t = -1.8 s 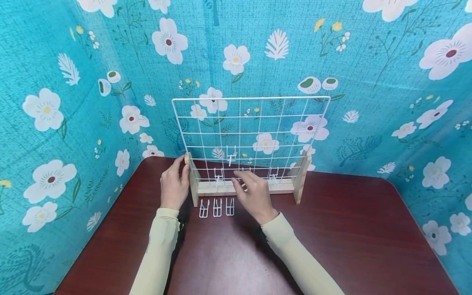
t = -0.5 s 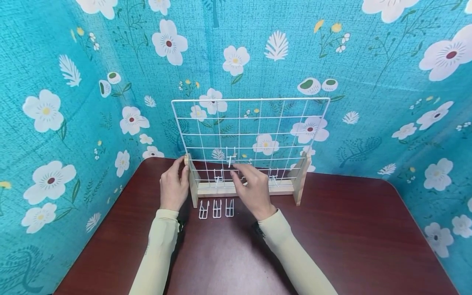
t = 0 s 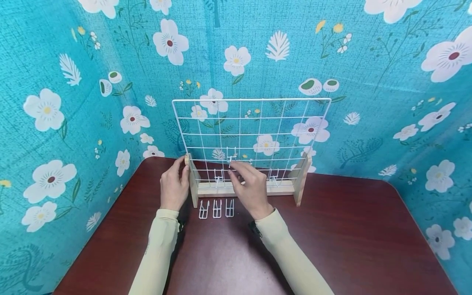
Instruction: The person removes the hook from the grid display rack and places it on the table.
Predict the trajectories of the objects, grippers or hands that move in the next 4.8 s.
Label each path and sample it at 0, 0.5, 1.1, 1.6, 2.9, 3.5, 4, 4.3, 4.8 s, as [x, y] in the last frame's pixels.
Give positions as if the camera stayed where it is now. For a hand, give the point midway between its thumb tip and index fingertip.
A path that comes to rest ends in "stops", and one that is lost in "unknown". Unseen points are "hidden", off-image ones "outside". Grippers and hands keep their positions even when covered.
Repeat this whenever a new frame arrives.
white wire hook: [232, 155] [232, 155] [232, 153] [232, 153] [231, 157] [228, 166] [228, 168] [228, 170] [229, 173]
right hand: [233, 167] [232, 165] [232, 165] [232, 164] [232, 168] [230, 173] [229, 175] stops

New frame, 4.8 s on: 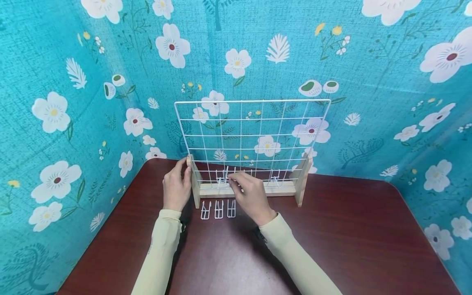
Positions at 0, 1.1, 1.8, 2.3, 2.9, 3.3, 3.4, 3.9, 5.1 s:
white wire hook: [230, 174] [234, 182] [239, 189] [241, 193] [243, 198] [242, 200] [243, 201] [242, 204] [244, 206]
right hand: [232, 179] [237, 184] [241, 189] [243, 193] [245, 197] [245, 198] [245, 199] [245, 201] [247, 202]

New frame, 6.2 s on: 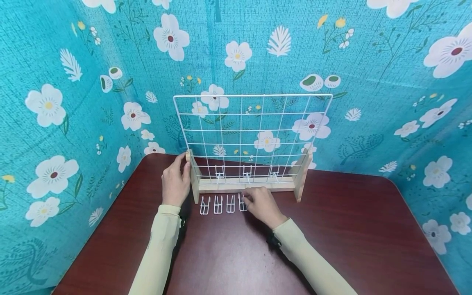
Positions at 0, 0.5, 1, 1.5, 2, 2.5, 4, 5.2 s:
right hand: [246, 197] [247, 197] [250, 194] [254, 191] [259, 186] [264, 182] [278, 179] [280, 182]

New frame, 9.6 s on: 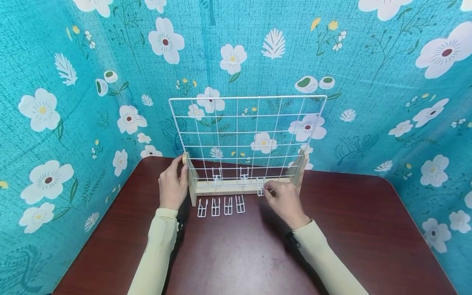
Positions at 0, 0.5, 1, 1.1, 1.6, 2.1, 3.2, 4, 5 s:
white wire hook: [261, 188] [259, 191] [255, 195] [255, 196] [254, 199] [254, 200] [252, 201] stops
right hand: [269, 188] [265, 192] [262, 195] [262, 196] [261, 198] [260, 197] [257, 198] stops

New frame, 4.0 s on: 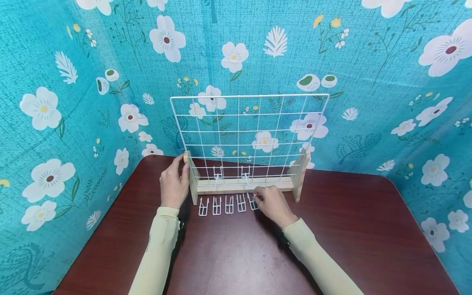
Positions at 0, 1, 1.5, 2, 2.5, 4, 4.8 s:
right hand: [258, 197] [257, 198] [259, 198] [259, 195] [260, 187] [252, 185] [250, 185]

